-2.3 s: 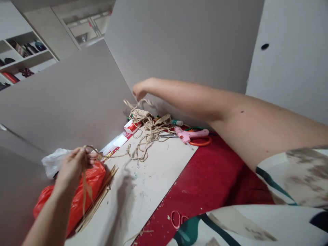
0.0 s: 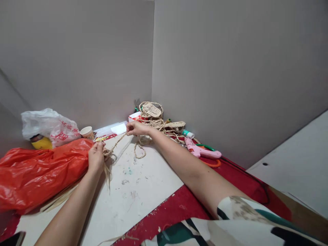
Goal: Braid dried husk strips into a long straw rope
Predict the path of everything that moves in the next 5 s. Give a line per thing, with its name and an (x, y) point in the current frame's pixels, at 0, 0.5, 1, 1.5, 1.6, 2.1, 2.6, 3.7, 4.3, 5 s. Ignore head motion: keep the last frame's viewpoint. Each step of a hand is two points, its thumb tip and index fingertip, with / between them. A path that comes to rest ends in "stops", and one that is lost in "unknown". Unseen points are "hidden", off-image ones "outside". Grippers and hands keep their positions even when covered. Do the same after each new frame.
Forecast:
braided straw rope: (117, 143) (128, 111) (117, 140) (117, 140) (116, 139) (117, 138) (121, 142) (115, 141) (121, 147) (123, 142)
left hand: (104, 141)/(104, 145) (100, 142)/(99, 146) (113, 148)/(113, 151) (117, 143)/(116, 147) (118, 143)/(116, 146) (114, 148)/(116, 147) (119, 152)/(122, 148) (116, 151)/(119, 149) (120, 153)/(123, 151) (122, 149)/(124, 151)
right hand: (127, 136)/(128, 134) (160, 91)/(159, 92) (127, 136)/(121, 132) (118, 134)/(119, 135) (117, 134)/(119, 134) (121, 138)/(121, 138) (118, 138)/(122, 141) (117, 142)/(117, 140) (121, 145)/(124, 146) (124, 135)/(125, 135)

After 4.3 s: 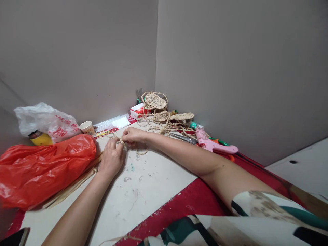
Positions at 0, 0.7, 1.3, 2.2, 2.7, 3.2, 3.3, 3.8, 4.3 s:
braided straw rope: (122, 142) (124, 138) (125, 138) (118, 140) (118, 140) (117, 138) (117, 137) stops
left hand: (121, 149)/(124, 147) (123, 145)/(126, 147) (127, 144)/(127, 148) (118, 141)/(119, 141) (118, 140)/(119, 141) unknown
right hand: (123, 141)/(126, 142) (124, 130)/(126, 130) (124, 127)/(125, 128) (117, 131)/(116, 132) (118, 132)/(117, 132) (116, 138)/(119, 140) (115, 143)/(119, 143) (118, 142)/(118, 141) (119, 140)/(120, 140)

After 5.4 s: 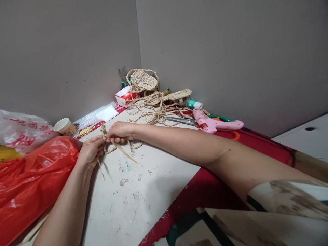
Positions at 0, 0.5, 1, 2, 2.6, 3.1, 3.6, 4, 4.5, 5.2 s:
braided straw rope: (104, 133) (104, 133) (108, 149) (111, 149) (114, 147) (117, 144) (114, 146) (112, 146) stops
dried husk strip: hidden hidden hidden hidden hidden hidden hidden (77, 181) (60, 200) (73, 167)
left hand: (108, 139)/(108, 138) (105, 138)/(102, 143) (104, 138)/(105, 138) (109, 140)/(108, 136) (110, 140)/(108, 139) (112, 140)/(109, 144) (116, 157)/(111, 165) (68, 201)/(64, 205) (56, 195)/(53, 196) (47, 196)/(41, 189)
right hand: (107, 138)/(108, 142) (104, 139)/(108, 144) (103, 131)/(105, 134) (105, 137)/(110, 143) (107, 138)/(113, 139) (107, 138)/(111, 138) unknown

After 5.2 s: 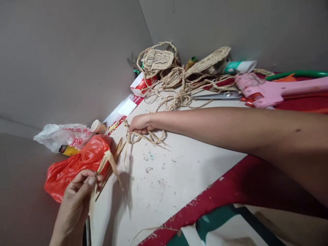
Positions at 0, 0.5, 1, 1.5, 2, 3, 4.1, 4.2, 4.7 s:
braided straw rope: (134, 140) (152, 137) (155, 140) (157, 141) (158, 140) (159, 139) (145, 130) (145, 128) (128, 136)
dried husk strip: (107, 160) (122, 147) (126, 135) (130, 134) (138, 140) (142, 142) (129, 108) (129, 104) (143, 139)
left hand: (94, 180)/(91, 175) (117, 159)/(115, 158) (121, 144)/(119, 143) (121, 148)/(122, 147) (104, 167)/(102, 166) (128, 133)/(128, 133) (128, 132)/(125, 135) stops
right hand: (129, 132)/(133, 133) (128, 132)/(132, 132) (128, 131)/(129, 132) (126, 127)/(129, 130) (127, 128)/(130, 129) (128, 132)/(130, 133) (127, 110)/(128, 106) (128, 104)/(129, 100) (121, 132)/(120, 134)

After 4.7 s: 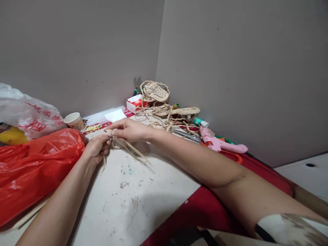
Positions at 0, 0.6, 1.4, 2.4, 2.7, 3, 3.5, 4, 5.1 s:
braided straw rope: (114, 140) (115, 143) (113, 133) (113, 132) (113, 131) (113, 132) stops
dried husk strip: (128, 148) (127, 150) (126, 143) (129, 154) (130, 153) (132, 151) (135, 149) (136, 146) (131, 147)
left hand: (113, 136)/(109, 139) (112, 136)/(110, 139) (114, 139)/(113, 138) (116, 138)/(115, 139) (117, 138)/(115, 141) (116, 139)/(115, 139) (112, 138)/(112, 138) (115, 138)/(114, 137) (115, 140)/(113, 146)
right hand: (111, 132)/(107, 135) (114, 137)/(109, 132) (117, 137)/(117, 140) (115, 139)/(119, 144) (117, 141)/(117, 142) (113, 152)/(113, 154) (111, 136)/(114, 142) (115, 136)/(116, 140) (114, 138)/(119, 138)

